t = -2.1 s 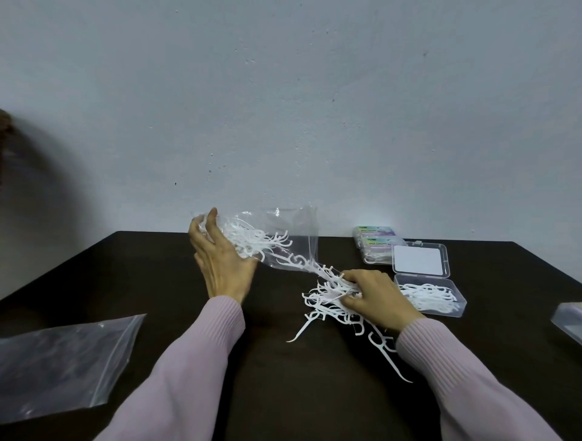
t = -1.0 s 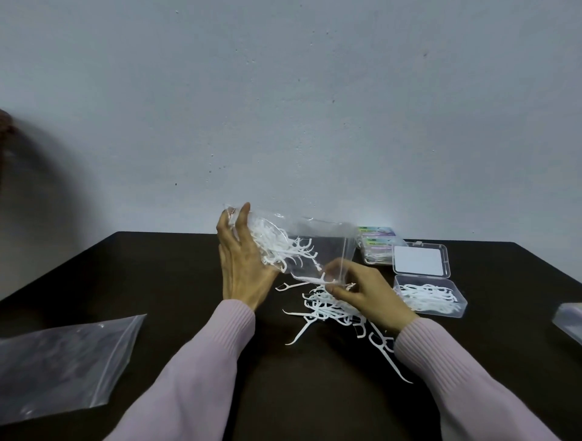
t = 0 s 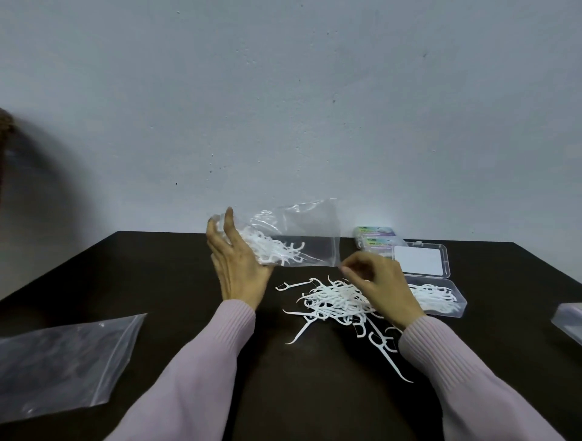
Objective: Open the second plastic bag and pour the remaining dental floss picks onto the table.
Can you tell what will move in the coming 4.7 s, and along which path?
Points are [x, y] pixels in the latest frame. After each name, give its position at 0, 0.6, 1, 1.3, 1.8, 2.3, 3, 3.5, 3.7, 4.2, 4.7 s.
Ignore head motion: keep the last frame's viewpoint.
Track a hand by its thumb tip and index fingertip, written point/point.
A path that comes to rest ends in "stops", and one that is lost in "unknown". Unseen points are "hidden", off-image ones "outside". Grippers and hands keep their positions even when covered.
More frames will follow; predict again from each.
clear plastic zip bag: [282, 235] [306, 249] [319, 257] [322, 262] [307, 250] [271, 239] [274, 234] [301, 247] [307, 254] [287, 244] [265, 236]
left hand: [273, 258]/[229, 209] [273, 261]/[261, 210] [283, 267]/[282, 210] [305, 269]/[283, 209] [284, 259]/[258, 208] [252, 259]/[217, 215] [263, 252]/[221, 204] [283, 260]/[252, 199] [294, 263]/[260, 201] [277, 254]/[236, 198] [264, 250]/[212, 210]
right hand: [339, 269]/[338, 267] [342, 258]/[329, 255] [321, 281]/[324, 248] [311, 292]/[310, 261] [323, 270]/[319, 256] [334, 277]/[329, 267] [335, 271]/[330, 267] [325, 270]/[324, 263] [309, 286]/[310, 260] [322, 276]/[328, 287] [329, 276]/[325, 265]

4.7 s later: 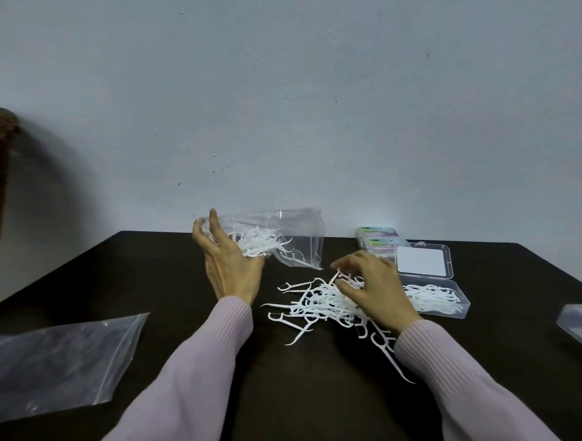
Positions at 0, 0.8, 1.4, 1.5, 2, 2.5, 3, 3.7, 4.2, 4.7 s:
clear plastic zip bag: [267, 236] [312, 249] [321, 258] [321, 258] [304, 252] [272, 241] [277, 240] [255, 227] [248, 229] [265, 234]
left hand: [266, 250]/[214, 210] [254, 261]/[268, 200] [291, 265]/[278, 199] [285, 262]/[273, 198] [265, 261]/[251, 197] [253, 251]/[212, 199] [266, 249]/[221, 197] [249, 235]/[196, 202] [239, 239]/[190, 209] [255, 240]/[210, 204]
right hand: [332, 277]/[327, 265] [321, 276]/[328, 233] [315, 288]/[317, 264] [317, 284]/[319, 264] [328, 265]/[329, 254] [338, 278]/[333, 266] [321, 287]/[323, 261] [332, 267]/[331, 274] [345, 284]/[331, 272] [307, 284]/[312, 263]

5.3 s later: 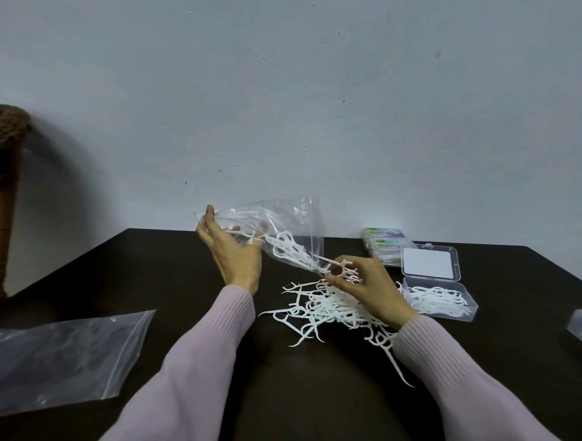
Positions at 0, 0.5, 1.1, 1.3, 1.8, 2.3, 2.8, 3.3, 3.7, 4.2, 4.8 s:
clear plastic zip bag: [270, 231] [266, 227] [293, 233] [306, 234] [313, 224] [312, 225] [312, 216] [308, 215] [309, 208] [321, 217] [277, 206]
left hand: [265, 221]/[214, 201] [257, 220]/[207, 205] [284, 240]/[239, 199] [282, 251]/[247, 189] [270, 238]/[247, 214] [258, 216]/[250, 206] [247, 202]/[245, 191] [295, 225]/[285, 202] [289, 218]/[292, 200] [300, 223]/[311, 205] [259, 212]/[262, 195]
right hand: [319, 273]/[320, 274] [331, 301]/[327, 290] [342, 266]/[341, 257] [359, 265]/[362, 253] [360, 263]/[356, 255] [358, 270]/[352, 266] [352, 269]/[346, 261] [349, 267]/[343, 260] [338, 259]/[338, 243] [326, 275]/[324, 261] [339, 279]/[345, 257]

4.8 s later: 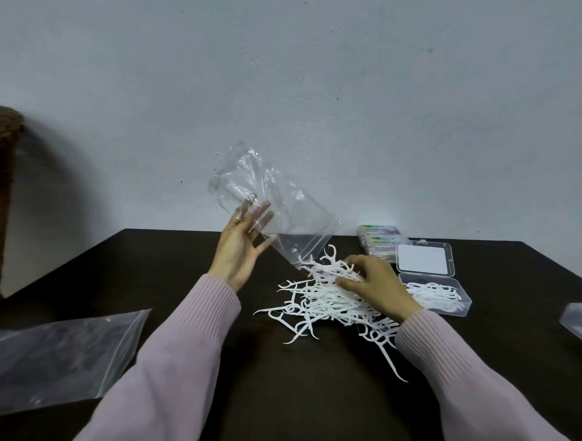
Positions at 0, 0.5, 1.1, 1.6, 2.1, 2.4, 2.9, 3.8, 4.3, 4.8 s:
clear plastic zip bag: [271, 204] [284, 212] [321, 224] [337, 235] [337, 246] [313, 250] [186, 270] outside outside outside
left hand: [253, 210]/[256, 193] [263, 220]/[267, 204] [276, 221]/[288, 221] [282, 251]/[294, 223] [285, 265]/[286, 227] [262, 266]/[259, 226] [144, 285]/[154, 231] [40, 343]/[41, 309] [59, 346]/[57, 310] [91, 320]/[92, 290]
right hand: [333, 276]/[339, 254] [324, 264]/[329, 248] [353, 245]/[354, 232] [379, 246]/[375, 224] [393, 247]/[391, 224] [359, 254]/[368, 227] [251, 272]/[271, 235] [65, 340]/[85, 302] [79, 350]/[106, 309] [98, 315]/[109, 288]

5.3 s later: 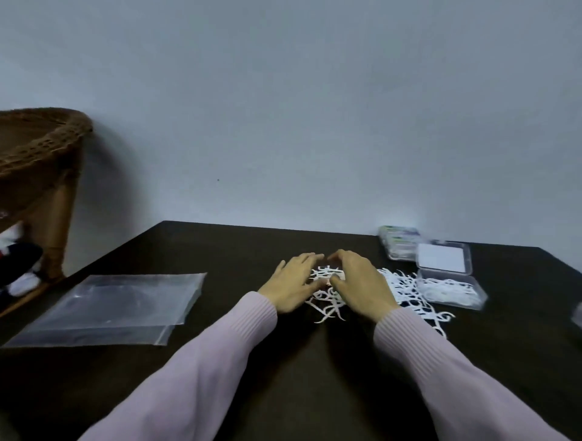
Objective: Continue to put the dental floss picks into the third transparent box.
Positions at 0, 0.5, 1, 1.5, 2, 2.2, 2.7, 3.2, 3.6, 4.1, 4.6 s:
pile of white floss picks: [373, 291] [345, 290] [348, 290] [331, 286] [351, 286] [351, 286] [343, 286] [341, 285] [347, 283] stops
small bunch of white floss picks: hidden hidden hidden hidden hidden hidden hidden [332, 272] [338, 254] [346, 236] [345, 235]
few white floss picks: hidden hidden hidden hidden hidden hidden hidden hidden [372, 277] [385, 269] [377, 286]
left hand: [328, 277]/[325, 253] [432, 293]/[420, 264] [442, 303]/[423, 275] [401, 290]/[396, 276] [373, 257]/[379, 253] [344, 256]/[356, 254] [333, 282]/[330, 263] [333, 275]/[334, 267] [334, 259]/[336, 246] [349, 239]/[347, 232] [351, 242]/[348, 232]
right hand: [331, 272]/[328, 258] [439, 284]/[431, 272] [464, 287]/[455, 279] [423, 291]/[415, 275] [415, 306]/[408, 301] [431, 308]/[409, 306] [381, 292]/[368, 280] [370, 285]/[365, 273] [372, 281]/[370, 275] [385, 272]/[379, 268] [373, 282]/[369, 276]

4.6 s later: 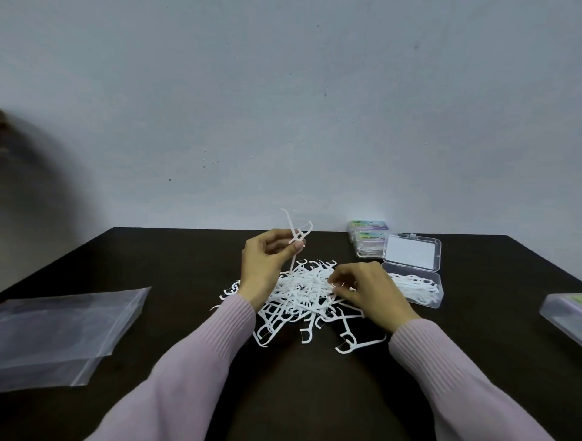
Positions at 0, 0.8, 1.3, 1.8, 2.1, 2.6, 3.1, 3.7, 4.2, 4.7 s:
small bunch of white floss picks: [296, 236] [357, 227] [389, 234] [401, 251] hidden hidden hidden hidden hidden hidden
few white floss picks: [335, 289] [406, 243] [432, 256] [445, 252] [439, 238] [408, 265] [410, 274] [406, 282] [406, 285] [404, 286]
left hand: [304, 243]/[300, 233] [363, 232]/[359, 225] [396, 239]/[388, 231] [407, 251]/[413, 242] [396, 258]/[410, 244] [382, 262]/[390, 255] [391, 274]/[391, 256] [395, 270]/[406, 263] [381, 271]/[406, 277] [386, 268]/[403, 274]
right hand: [330, 286]/[327, 279] [403, 241]/[407, 233] [430, 256]/[432, 251] [446, 251]/[452, 243] [438, 239]/[437, 226] [423, 272]/[425, 263] [433, 277]/[431, 270] [421, 270]/[424, 268] [419, 269]/[413, 271] [420, 272]/[408, 274]

